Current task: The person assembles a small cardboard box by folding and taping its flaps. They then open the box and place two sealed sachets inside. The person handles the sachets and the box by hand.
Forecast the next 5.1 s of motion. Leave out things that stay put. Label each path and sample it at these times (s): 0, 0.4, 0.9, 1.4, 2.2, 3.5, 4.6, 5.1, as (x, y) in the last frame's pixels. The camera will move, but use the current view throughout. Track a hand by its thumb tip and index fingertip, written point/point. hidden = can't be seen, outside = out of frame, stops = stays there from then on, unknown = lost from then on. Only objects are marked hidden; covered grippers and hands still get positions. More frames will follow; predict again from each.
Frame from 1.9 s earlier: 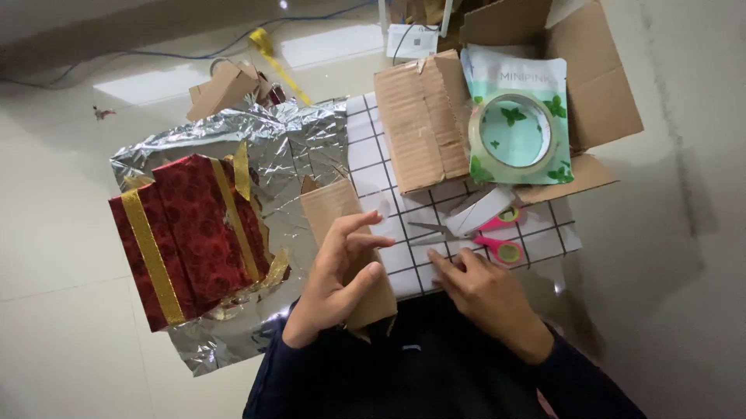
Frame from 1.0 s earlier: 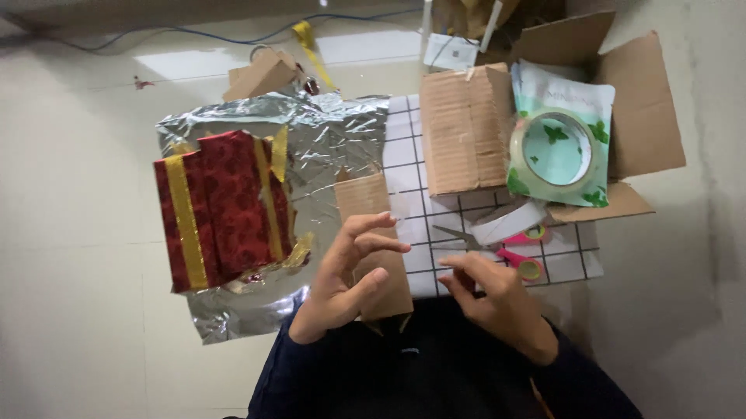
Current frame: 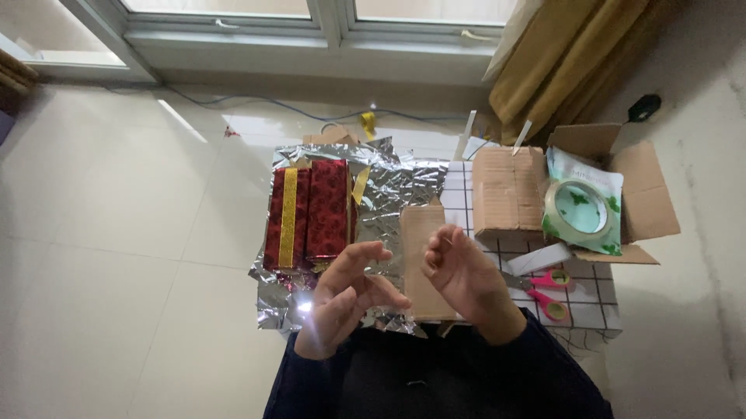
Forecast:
small cardboard box: (424, 263) (424, 263) (424, 263) (425, 263) (428, 214) (413, 244) (422, 255) (422, 256)
strip of clear tape: (410, 247) (416, 238) (423, 231) (422, 227) (424, 225) (414, 245) (413, 240) (416, 246)
left hand: (357, 293)/(381, 248) (380, 247)/(387, 239) (395, 225)/(395, 226) (421, 233)/(393, 210) (429, 230)/(388, 209) (424, 266)/(374, 246) (419, 266)/(388, 242) (430, 266)/(386, 242)
right hand: (459, 232)/(445, 236) (458, 226)/(455, 239) (457, 239)/(450, 235) (441, 231)/(440, 216) (442, 231)/(463, 214) (434, 271)/(443, 249) (437, 280)/(454, 246) (441, 284)/(461, 245)

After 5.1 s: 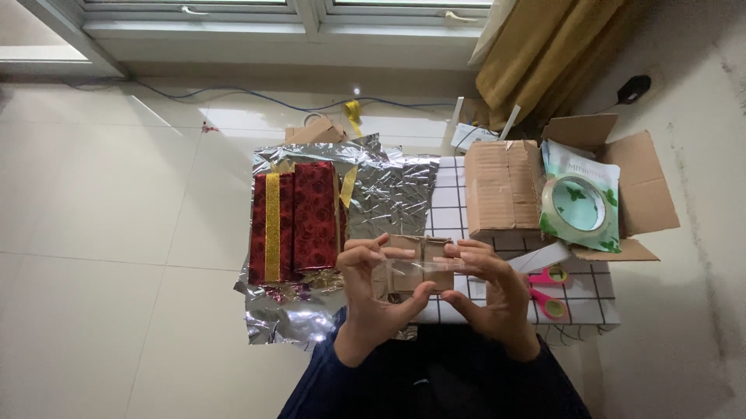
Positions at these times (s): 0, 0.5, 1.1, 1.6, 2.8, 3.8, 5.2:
left hand: (432, 285)/(383, 262) (430, 284)/(378, 266) (424, 282)/(376, 269) (429, 300)/(376, 266) (425, 279)/(374, 269) stops
right hand: (445, 300)/(464, 259) (464, 273)/(451, 265) (469, 263)/(455, 277) (443, 283)/(455, 251) (471, 263)/(456, 267) (464, 260)/(461, 279) (462, 263)/(463, 290)

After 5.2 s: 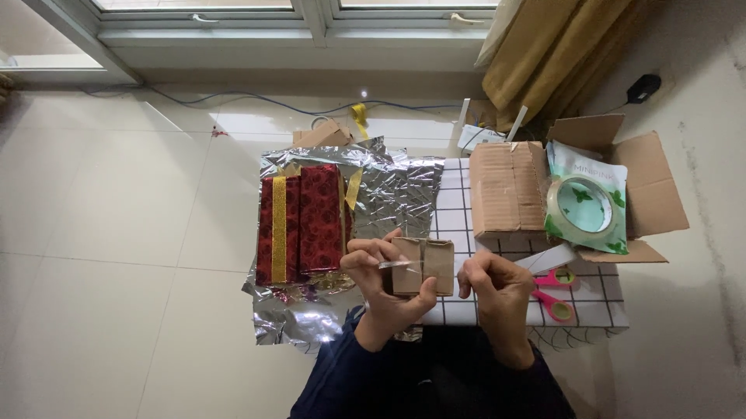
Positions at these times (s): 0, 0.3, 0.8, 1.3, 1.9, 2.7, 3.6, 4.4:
left hand: (430, 278)/(378, 264) (428, 278)/(379, 265) (429, 279)/(379, 265) (430, 280)/(380, 265) (430, 279)/(380, 265) (429, 279)/(382, 266) (405, 267)/(385, 251) (401, 268)/(369, 236)
right hand: (466, 264)/(467, 292) (465, 265)/(466, 292) (464, 267)/(465, 292) (459, 259)/(465, 290) (461, 257)/(459, 286) (473, 278)/(468, 255) (428, 300)/(455, 235) (418, 307)/(445, 258)

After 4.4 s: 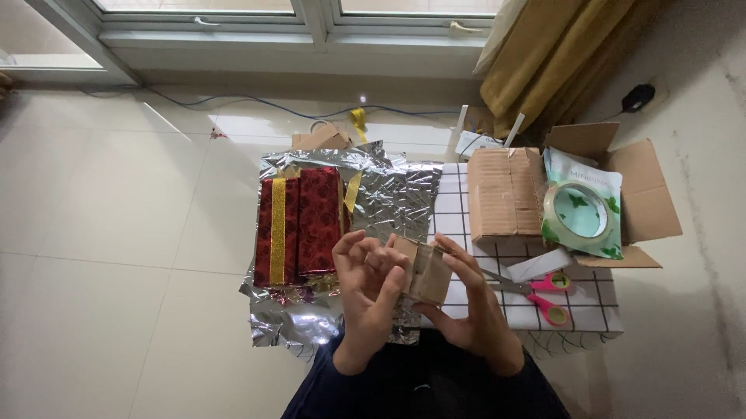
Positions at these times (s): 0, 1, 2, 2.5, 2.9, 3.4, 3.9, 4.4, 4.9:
left hand: (399, 269)/(368, 238) (426, 282)/(376, 238) (411, 284)/(375, 237) (403, 280)/(371, 233) (393, 268)/(350, 214) (388, 257)/(337, 210) (384, 258)/(335, 213) stops
right hand: (415, 309)/(442, 259) (431, 296)/(435, 245) (424, 305)/(422, 250) (413, 301)/(418, 249) stops

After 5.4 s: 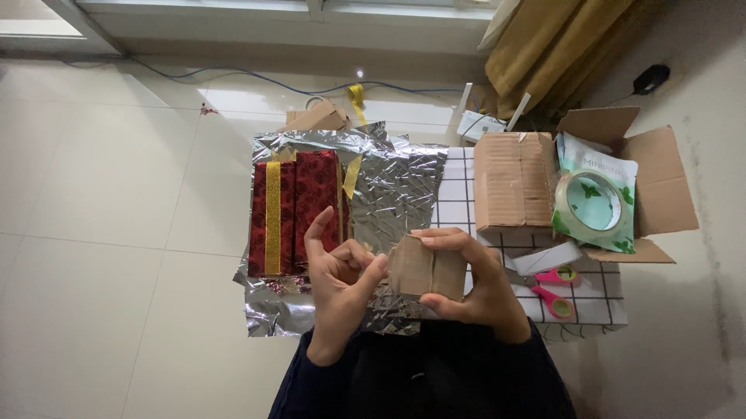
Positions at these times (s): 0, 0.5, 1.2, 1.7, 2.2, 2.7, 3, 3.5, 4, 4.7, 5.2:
left hand: (386, 257)/(335, 208) (387, 258)/(348, 214) (397, 260)/(390, 233) (395, 258)/(410, 233) (394, 244)/(413, 235) (408, 262)/(409, 221) (438, 274)/(425, 211) (417, 251)/(435, 228) (418, 249)/(440, 230) (385, 246)/(430, 237) (392, 244)/(434, 236)
right hand: (419, 301)/(424, 245) (419, 303)/(425, 245) (418, 300)/(427, 247) (418, 308)/(426, 241) (418, 305)/(426, 242) (415, 307)/(424, 242) (417, 303)/(423, 242) (457, 276)/(424, 245) (463, 262)/(429, 246) (490, 262)/(444, 238) (490, 260)/(444, 241)

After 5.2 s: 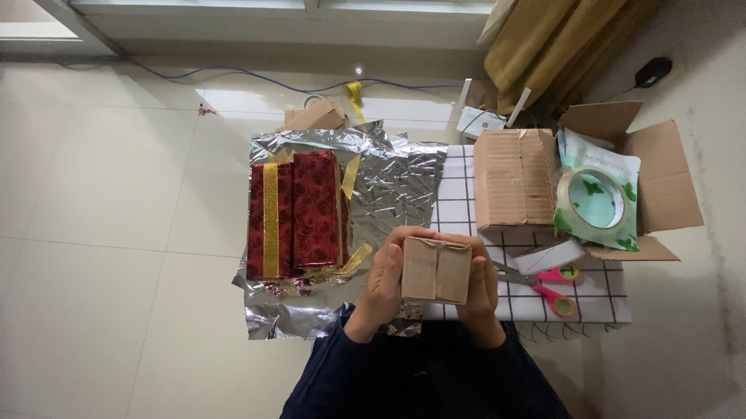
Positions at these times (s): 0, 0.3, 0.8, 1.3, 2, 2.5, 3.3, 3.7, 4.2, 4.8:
left hand: (390, 245)/(433, 236) (402, 248)/(430, 238) (397, 245)/(414, 225) (460, 324)/(408, 259) (428, 311)/(420, 234) (426, 312)/(419, 232) (422, 284)/(419, 227) (422, 280)/(424, 224) (426, 292)/(435, 255) (423, 305)/(401, 233)
right hand: (491, 260)/(443, 241) (470, 270)/(438, 248) (440, 262)/(436, 247) (486, 265)/(442, 234) (425, 326)/(442, 219) (423, 315)/(442, 217) (423, 306)/(441, 214) (416, 306)/(436, 230) stops

